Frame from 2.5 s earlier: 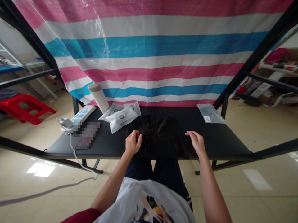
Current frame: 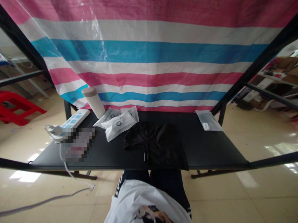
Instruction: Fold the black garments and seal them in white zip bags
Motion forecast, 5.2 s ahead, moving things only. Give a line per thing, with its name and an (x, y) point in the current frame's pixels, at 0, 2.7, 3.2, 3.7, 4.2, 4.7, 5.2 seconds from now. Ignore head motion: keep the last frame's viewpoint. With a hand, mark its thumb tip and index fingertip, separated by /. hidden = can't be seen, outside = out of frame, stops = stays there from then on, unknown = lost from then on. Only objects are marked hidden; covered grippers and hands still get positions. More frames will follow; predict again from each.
black garment: (157, 145) (157, 143) (167, 147) (164, 147) (159, 145) (159, 141) (158, 141)

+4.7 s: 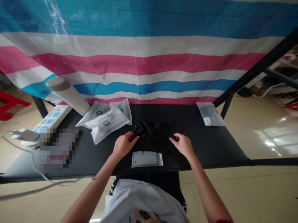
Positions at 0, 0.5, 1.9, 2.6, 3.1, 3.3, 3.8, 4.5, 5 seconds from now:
black garment: (156, 138) (155, 136) (152, 136) (154, 133) (153, 129) (154, 128) (155, 130) (166, 141) (155, 155)
white zip bag: (147, 159) (147, 159) (147, 159) (147, 159) (147, 159) (145, 148) (145, 149) (136, 147) (138, 143)
left hand: (138, 136)/(133, 139) (138, 136)/(137, 127) (141, 156)/(149, 148) (151, 144)/(150, 133) (151, 134)/(148, 127) (148, 139)/(144, 129) (158, 163)/(156, 145) (145, 162)/(146, 162) (143, 156)/(145, 157)
right hand: (170, 137)/(172, 137) (169, 137)/(170, 128) (153, 150)/(149, 135) (156, 143)/(157, 137) (151, 146)/(148, 137) (152, 137)/(150, 130) (156, 134)/(156, 121) (168, 144)/(167, 131) (161, 161)/(151, 148)

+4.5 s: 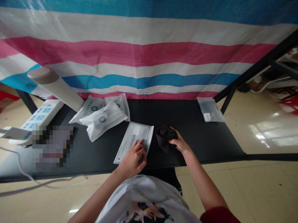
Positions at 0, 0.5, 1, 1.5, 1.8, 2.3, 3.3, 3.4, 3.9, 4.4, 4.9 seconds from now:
black garment: (166, 138) (155, 153) (153, 148) (152, 145) (155, 142) (155, 141) (155, 147) hidden hidden hidden hidden
white zip bag: (135, 144) (137, 139) (136, 127) (144, 129) (143, 129) (144, 128) (144, 141) (145, 142) (148, 140) (146, 141) (146, 149)
left hand: (145, 159)/(146, 159) (142, 153)/(144, 154) (138, 140)/(140, 141) (144, 140)/(144, 141) (147, 143)/(148, 145) (145, 140)/(147, 142) (155, 150)/(159, 149) (158, 151)/(160, 152) (155, 155)/(156, 141) (156, 155)/(157, 155) (158, 167)/(161, 166)
right hand: (168, 140)/(166, 127) (160, 159)/(151, 146) (156, 155)/(147, 143) (154, 151)/(147, 140) (157, 141)/(153, 135) (157, 140)/(154, 136) (150, 138)/(151, 138) (152, 137)/(150, 138) (162, 143)/(159, 141) (157, 154)/(161, 152) (158, 144)/(164, 143)

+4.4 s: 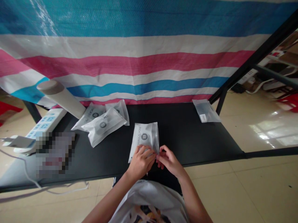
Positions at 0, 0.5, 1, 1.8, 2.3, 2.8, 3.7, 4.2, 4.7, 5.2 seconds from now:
white zip bag: (144, 142) (145, 150) (155, 142) (190, 109) stops
white zip bag: (104, 126) (104, 126) (104, 126) (102, 125) (105, 141) (129, 166) (145, 169) (145, 171) (143, 143) (145, 140)
left hand: (155, 157)/(156, 157) (157, 168)/(160, 167) (164, 175)/(169, 176) (103, 114)/(101, 111) (108, 118)/(107, 123) (130, 148)/(125, 141) (152, 147)/(152, 145) (151, 147)/(152, 149) (150, 119)/(150, 116) (145, 141)/(142, 129)
right hand: (156, 156)/(160, 154) (157, 146)/(163, 145) (160, 123)/(162, 121) (169, 130)/(169, 121) (156, 146)/(155, 138) (155, 145)/(153, 143) (155, 145)/(154, 143) (153, 147)/(154, 152) (158, 157)/(156, 157) (154, 140)/(152, 138)

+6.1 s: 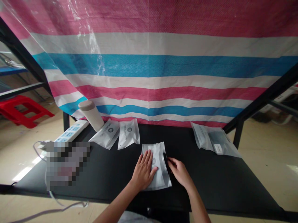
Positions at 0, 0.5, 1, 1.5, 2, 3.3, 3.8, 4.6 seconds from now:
black garment: (165, 159) (168, 160) (170, 161) (187, 161) (163, 162) (164, 162) (164, 161) (157, 159)
white zip bag: (155, 166) (155, 166) (155, 167) (156, 169) (157, 181) stops
left hand: (157, 169)/(155, 153) (157, 169)/(158, 155) (158, 170)/(159, 156) (160, 173)/(160, 156) (154, 169)/(146, 150) (157, 170)/(156, 158) (155, 158)/(156, 159) (119, 164)/(119, 164)
right hand: (168, 161)/(165, 159) (167, 164)/(167, 157) (168, 166)/(171, 155) (190, 160)/(190, 154) (177, 154)/(176, 152) (186, 160)/(184, 153) (180, 161)/(185, 147) (201, 167)/(199, 161)

